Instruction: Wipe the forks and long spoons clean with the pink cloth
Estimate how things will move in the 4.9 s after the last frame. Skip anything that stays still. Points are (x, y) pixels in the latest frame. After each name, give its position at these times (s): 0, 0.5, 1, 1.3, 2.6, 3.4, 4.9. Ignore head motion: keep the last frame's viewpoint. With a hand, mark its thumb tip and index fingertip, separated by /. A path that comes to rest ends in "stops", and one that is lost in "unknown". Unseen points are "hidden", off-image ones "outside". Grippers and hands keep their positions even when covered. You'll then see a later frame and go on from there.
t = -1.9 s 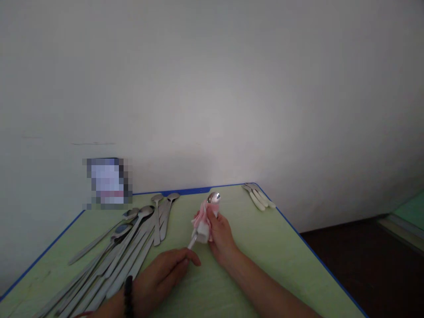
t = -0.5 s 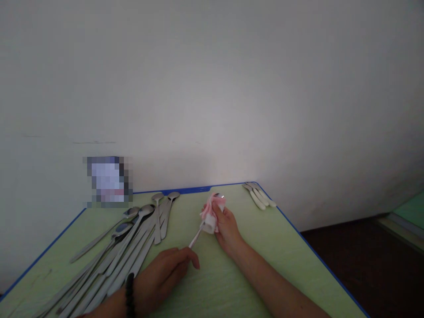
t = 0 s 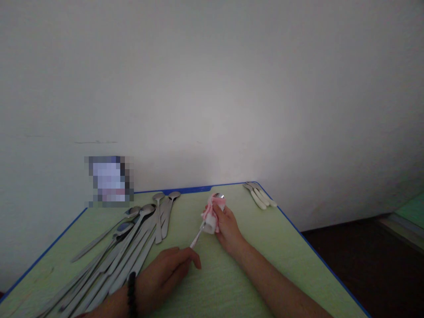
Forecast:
long metal spoon: (199, 233) (200, 233) (200, 234) (201, 234) (200, 235) (200, 235) (191, 227)
pink and white cloth: (213, 215) (213, 215) (212, 216) (212, 215) (212, 214) (212, 214) (199, 219)
left hand: (188, 261)/(198, 266) (189, 262)/(198, 268) (190, 263)/(200, 270) (193, 265)/(200, 267) (193, 267)/(198, 273) (194, 272)/(201, 256) (186, 239)/(183, 257)
right hand: (213, 201)/(210, 205) (213, 200)/(211, 206) (213, 200)/(210, 205) (213, 200)/(211, 205) (214, 198)/(209, 203) (215, 198)/(210, 203) (208, 205)/(199, 210)

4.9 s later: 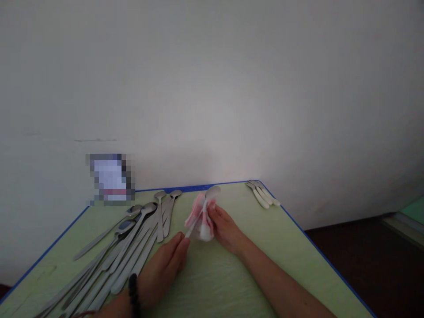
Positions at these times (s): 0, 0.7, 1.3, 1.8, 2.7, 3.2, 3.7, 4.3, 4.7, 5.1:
pink and white cloth: (201, 217) (200, 219) (211, 200) (210, 212) (206, 219) (204, 217) (214, 211) (207, 229) (203, 231) (204, 227)
left hand: (188, 238)/(185, 256) (188, 237)/(182, 263) (188, 233)/(182, 260) (191, 237)/(184, 261) (195, 248)/(193, 267) (183, 231)/(181, 253) (186, 236)/(187, 245) (187, 235)/(190, 242) (188, 232)/(189, 241) (190, 239)/(193, 247)
right hand: (210, 204)/(201, 208) (210, 203)/(205, 208) (225, 193)/(218, 193) (221, 194)/(209, 194) (209, 204)/(204, 207) (214, 198)/(204, 198) (224, 195)/(211, 193) (216, 200)/(206, 197) (211, 211)/(206, 200) unknown

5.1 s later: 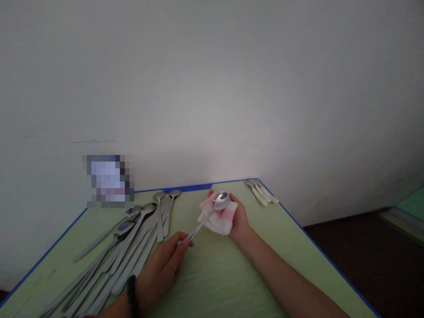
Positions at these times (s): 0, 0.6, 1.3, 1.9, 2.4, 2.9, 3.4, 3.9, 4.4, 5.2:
long metal spoon: (197, 230) (192, 225) (196, 226) (194, 226) (194, 221) (192, 218) (191, 224) (198, 232) (196, 224) (193, 223)
pink and white cloth: (204, 226) (206, 220) (204, 223) (209, 208) (206, 206) (207, 206) (206, 208) (207, 210) (206, 207) (205, 204)
left hand: (190, 238)/(193, 246) (184, 238)/(189, 248) (185, 239)/(189, 251) (184, 239)/(190, 239) (181, 237)/(188, 223) (182, 232)/(188, 225) (186, 238)/(188, 242) (190, 246)/(188, 254) (186, 239)/(190, 245) (185, 239)/(185, 247)

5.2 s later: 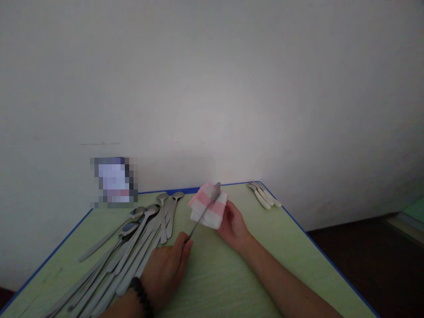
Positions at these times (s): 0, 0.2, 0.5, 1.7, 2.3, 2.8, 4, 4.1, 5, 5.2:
left hand: (187, 242)/(188, 249) (189, 244)/(189, 250) (188, 245)/(187, 251) (187, 241)/(185, 248) (185, 247)/(184, 249) (188, 247)/(188, 248) (189, 248)/(191, 254) (190, 246)/(192, 252) (188, 243)/(194, 248) (191, 248)/(197, 253)
right hand: (221, 199)/(214, 196) (220, 197)/(214, 195) (215, 201)/(212, 202) (223, 199)/(221, 196) (214, 200)/(211, 200) (211, 203)/(208, 207) (212, 203)/(210, 209) (208, 206)/(207, 212) (222, 203)/(220, 198) (219, 197)/(217, 200)

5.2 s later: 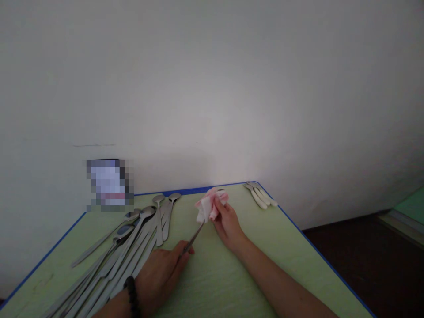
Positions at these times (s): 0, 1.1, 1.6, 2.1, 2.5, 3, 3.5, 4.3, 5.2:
pink and white cloth: (211, 205) (206, 214) (213, 203) (209, 208) (206, 212) (206, 214) (202, 218) stops
left hand: (187, 249)/(194, 254) (190, 249)/(188, 262) (189, 248)/(187, 261) (190, 251)/(187, 262) (190, 253)/(190, 260) (189, 251)/(188, 261) (185, 255)/(184, 268) (189, 255)/(185, 264) (191, 255)/(186, 263)
right hand: (216, 198)/(214, 201) (208, 201)/(204, 209) (218, 191)/(210, 192) (210, 196)/(205, 200) (208, 199)/(204, 206) (207, 201)/(202, 211) (203, 205)/(198, 215) (203, 206)/(199, 215) (203, 205)/(198, 211)

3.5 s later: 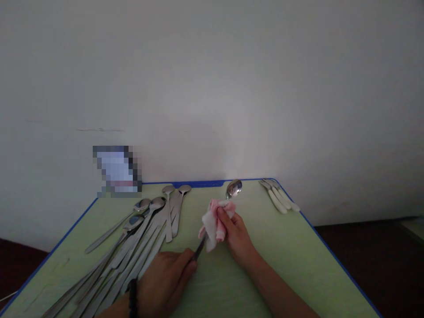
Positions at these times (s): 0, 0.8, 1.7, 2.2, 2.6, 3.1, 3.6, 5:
long metal spoon: (208, 232) (209, 235) (209, 233) (215, 231) (214, 233) (208, 230) (208, 226) (208, 221)
pink and white cloth: (216, 222) (216, 218) (215, 221) (232, 205) (231, 209) (216, 223) (209, 226) (207, 229)
left hand: (196, 258)/(194, 270) (201, 260)/(196, 266) (202, 258)/(196, 265) (202, 259)/(198, 269) (201, 257)/(196, 270) (200, 252)/(196, 264) (200, 248)/(199, 258) (201, 247)/(194, 265)
right hand: (219, 207)/(212, 216) (218, 208)/(213, 215) (218, 208)/(212, 213) (239, 192)/(231, 191) (233, 195)/(227, 199) (218, 209)/(213, 220) (209, 213)/(206, 227) (203, 222)/(208, 231)

